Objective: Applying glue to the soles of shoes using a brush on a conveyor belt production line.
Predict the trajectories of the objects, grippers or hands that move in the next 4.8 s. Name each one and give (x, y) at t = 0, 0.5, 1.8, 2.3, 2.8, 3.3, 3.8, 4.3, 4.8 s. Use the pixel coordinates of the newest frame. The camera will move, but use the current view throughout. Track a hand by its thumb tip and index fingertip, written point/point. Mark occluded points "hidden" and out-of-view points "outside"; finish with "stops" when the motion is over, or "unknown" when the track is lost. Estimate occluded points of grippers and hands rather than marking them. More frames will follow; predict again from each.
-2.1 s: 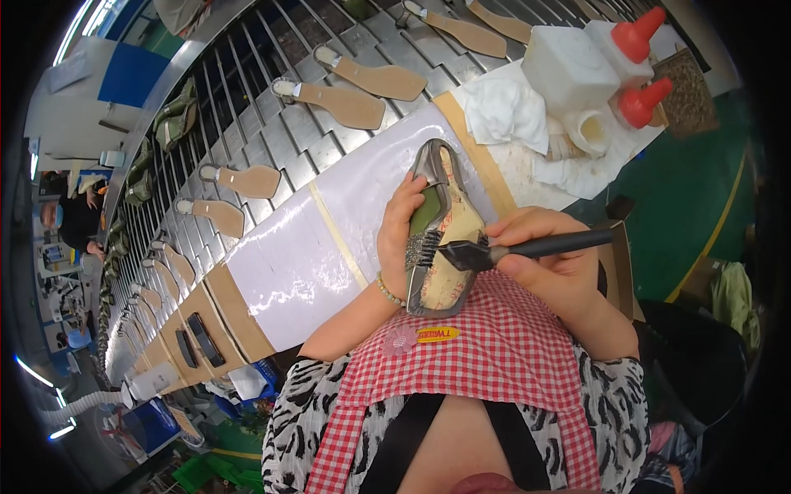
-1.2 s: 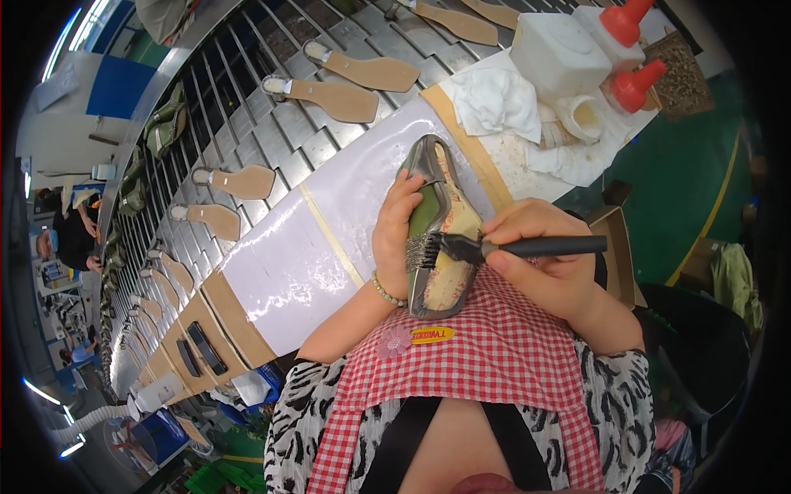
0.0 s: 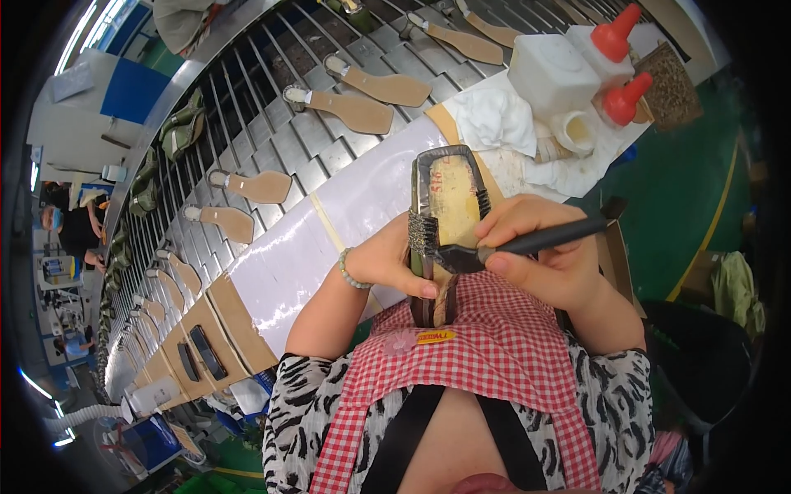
black glue brush: (517, 245) (575, 212) (603, 140) (534, 236) (503, 268) (503, 262) (528, 259) (507, 218) (489, 233)
sandal on green last: (445, 228) (443, 231) (363, 230) (443, 224) (451, 232) (455, 235) (417, 219) (385, 273) (386, 281)
left hand: (434, 298)/(461, 238) (430, 289)/(458, 231) (314, 227)/(391, 194) (401, 195)/(454, 197) (419, 206)/(456, 192) (427, 208)/(464, 198) (372, 201)/(420, 186) (432, 287)/(366, 236) (433, 303)/(363, 244)
right hand: (492, 264)/(497, 243) (560, 229)/(562, 201) (614, 138)/(608, 144) (525, 255)/(526, 227) (483, 277)/(489, 258) (485, 282)/(488, 261) (508, 290)/(510, 267) (489, 223)/(492, 210) (467, 238)/(474, 226)

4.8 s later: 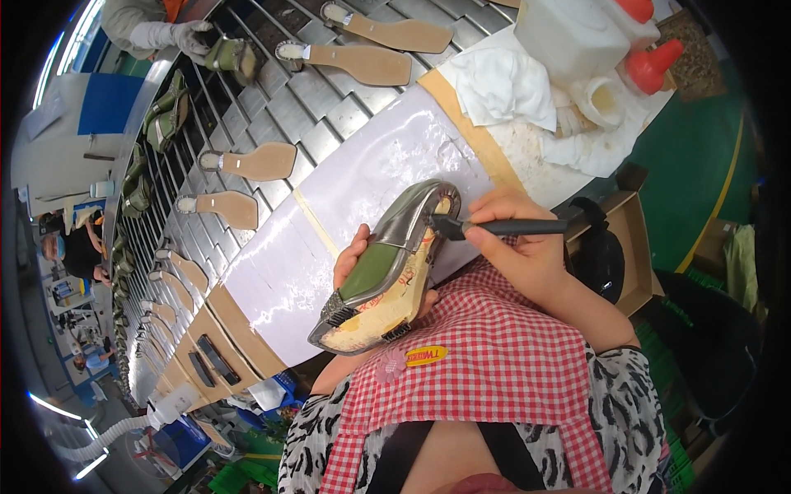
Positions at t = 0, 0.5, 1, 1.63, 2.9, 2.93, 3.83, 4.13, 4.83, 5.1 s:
black glue brush: (497, 227) (493, 232) (555, 226) (546, 121) (662, 111) (665, 110) (662, 104) (653, 108) (605, 202) (571, 216)
sandal on green last: (387, 269) (385, 269) (261, 143) outside outside stops
sandal on green last: (231, 57) (231, 57) (231, 57) (231, 57) (369, 212) (370, 211) (398, 145) (446, 184) (482, 215) (478, 216)
left hand: (437, 300)/(355, 243) (436, 299)/(351, 244) (218, 161)/(242, 121) outside (386, 206)/(361, 172) (387, 204)/(365, 174) (432, 152)/(397, 129) (482, 193)/(423, 121) (500, 211)/(445, 159) (502, 216)/(447, 164)
right hand: (472, 234)/(480, 220) (468, 244)/(473, 227) (536, 238)/(539, 217) (536, 126)/(542, 114) (659, 116)/(664, 107) (659, 113)/(665, 105) (656, 108)/(657, 100) (667, 107)/(657, 107) (594, 213)/(595, 185) (547, 231)/(551, 209)

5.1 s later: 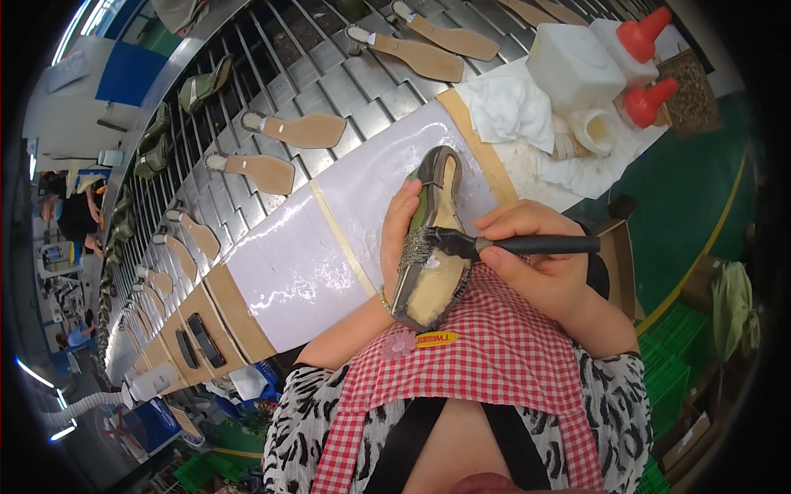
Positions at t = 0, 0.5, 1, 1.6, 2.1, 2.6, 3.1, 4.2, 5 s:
black glue brush: (514, 245) (508, 268) (502, 272) (479, 300) (526, 230) (493, 249) (492, 283) (551, 258) (626, 152)
sandal on green last: (433, 241) (430, 243) (427, 246) (418, 250) (361, 204) (420, 242) (427, 250) (431, 252) (378, 238)
left hand: (462, 242)/(410, 191) (452, 245)/(410, 202) (452, 249)/(408, 206) (439, 255)/(399, 214) (371, 248)/(371, 193) (422, 286)/(437, 234) (427, 295)/(443, 249) (420, 307)/(444, 248) (358, 249)/(381, 212)
right hand: (490, 258)/(493, 237) (485, 284)/(488, 263) (477, 282)/(482, 264) (450, 310)/(456, 298) (525, 236)/(521, 211) (462, 249)/(473, 225) (463, 282)/(473, 266) (531, 271)/(537, 244) (626, 149)/(624, 144)

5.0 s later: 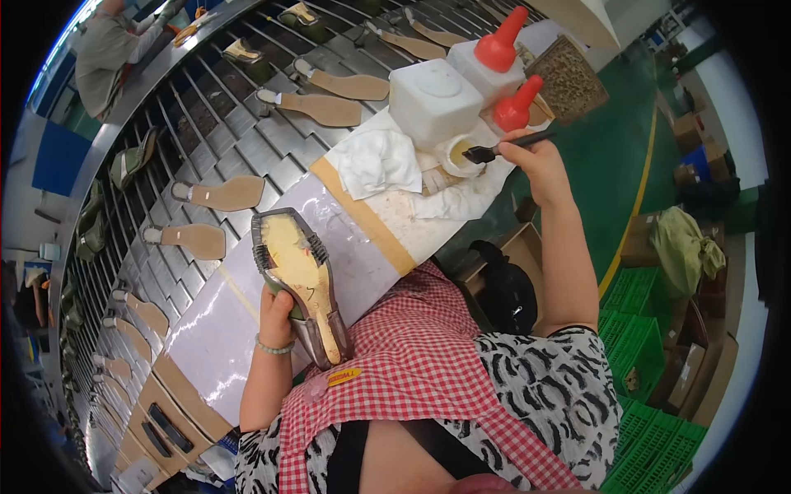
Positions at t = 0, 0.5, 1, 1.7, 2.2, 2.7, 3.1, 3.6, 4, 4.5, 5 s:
black glue brush: (506, 147) (505, 147) (407, 283) (403, 321) (416, 299) (407, 245) (382, 257) (384, 274) (385, 263) (400, 238) (426, 246)
sandal on green last: (300, 284) (302, 277) (334, 274) (340, 281) (323, 273) (303, 313) (312, 317) (316, 319) (313, 319) (285, 281) (219, 223)
left hand: (283, 294)/(299, 261) (268, 265)/(301, 251) (306, 257)/(324, 239) (316, 266)/(330, 246) (293, 263)/(307, 240) (341, 318)/(294, 279) (353, 328)/(289, 289) (354, 329)/(295, 290) (350, 331)/(292, 289) (265, 287)/(270, 253) (175, 211)/(193, 188)
right hand: (504, 144)/(503, 141) (521, 149)/(514, 154) (397, 301)/(392, 282) (390, 337)/(389, 322) (402, 317)/(402, 298) (395, 251)/(394, 235) (367, 265)/(367, 253) (364, 286)/(362, 274) (365, 269)/(368, 257) (382, 250)/(387, 229) (407, 260)/(406, 222)

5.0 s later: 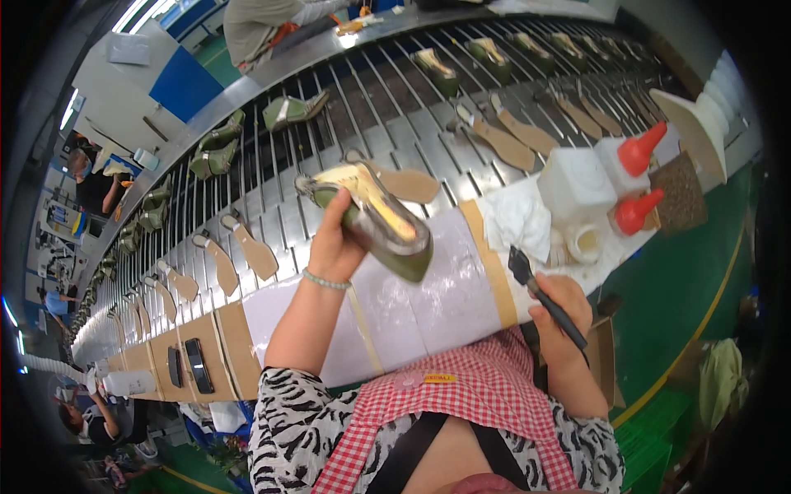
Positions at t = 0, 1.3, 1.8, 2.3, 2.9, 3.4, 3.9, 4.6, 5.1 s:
black glue brush: (546, 300) (522, 234) (537, 244) (560, 266) (597, 246) (589, 246) (599, 255) stops
sandal on green last: (371, 216) (381, 87) stops
sandal on green last: (293, 111) (298, 121) (278, 132) (305, 180) (351, 297) (334, 310) (340, 270) (366, 309) (380, 323)
left hand: (344, 189)/(362, 178) (317, 108)/(324, 106) (295, 121)/(300, 127) (257, 153)/(265, 148) (355, 297)/(337, 250) (335, 304)/(345, 287) (378, 296)/(357, 250) (392, 313)/(370, 282) (399, 327)/(369, 288)
right hand: (528, 305)/(539, 277) (509, 241)/(515, 230) (522, 248)/(531, 238) (547, 269)/(555, 258) (591, 253)/(599, 245) (585, 256)/(592, 246) (610, 252)/(603, 254) (610, 266)/(607, 262) (613, 273)/(608, 266)

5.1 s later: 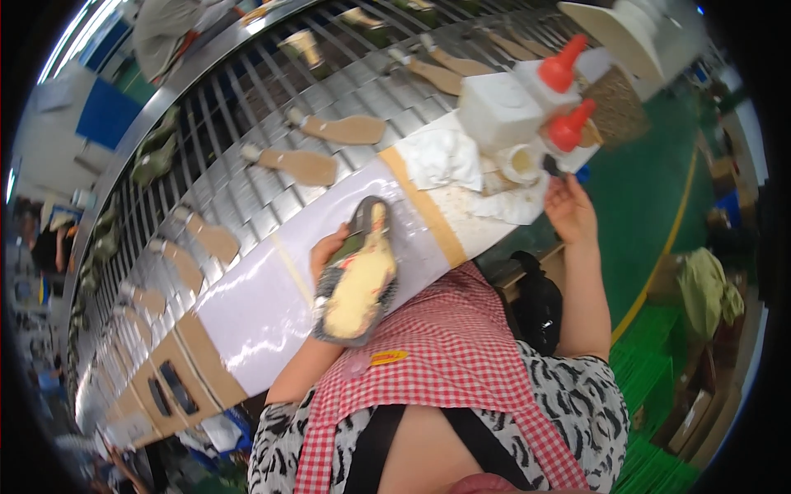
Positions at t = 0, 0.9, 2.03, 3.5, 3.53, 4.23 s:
black glue brush: (556, 170) (445, 290) (438, 238) (535, 161) (535, 161) (541, 166)
sandal on green last: (358, 274) (386, 278) (371, 266) (319, 264) (318, 266) (323, 269)
left hand: (380, 269)/(340, 237) (393, 271)/(363, 252) (355, 313)/(393, 254) (275, 274)/(339, 232) (273, 275)/(338, 232) (274, 277)/(346, 240)
right hand: (571, 179)/(566, 174) (426, 302)/(428, 283) (422, 247)/(426, 225) (528, 169)/(534, 163) (527, 170)/(533, 164) (555, 161)/(548, 170)

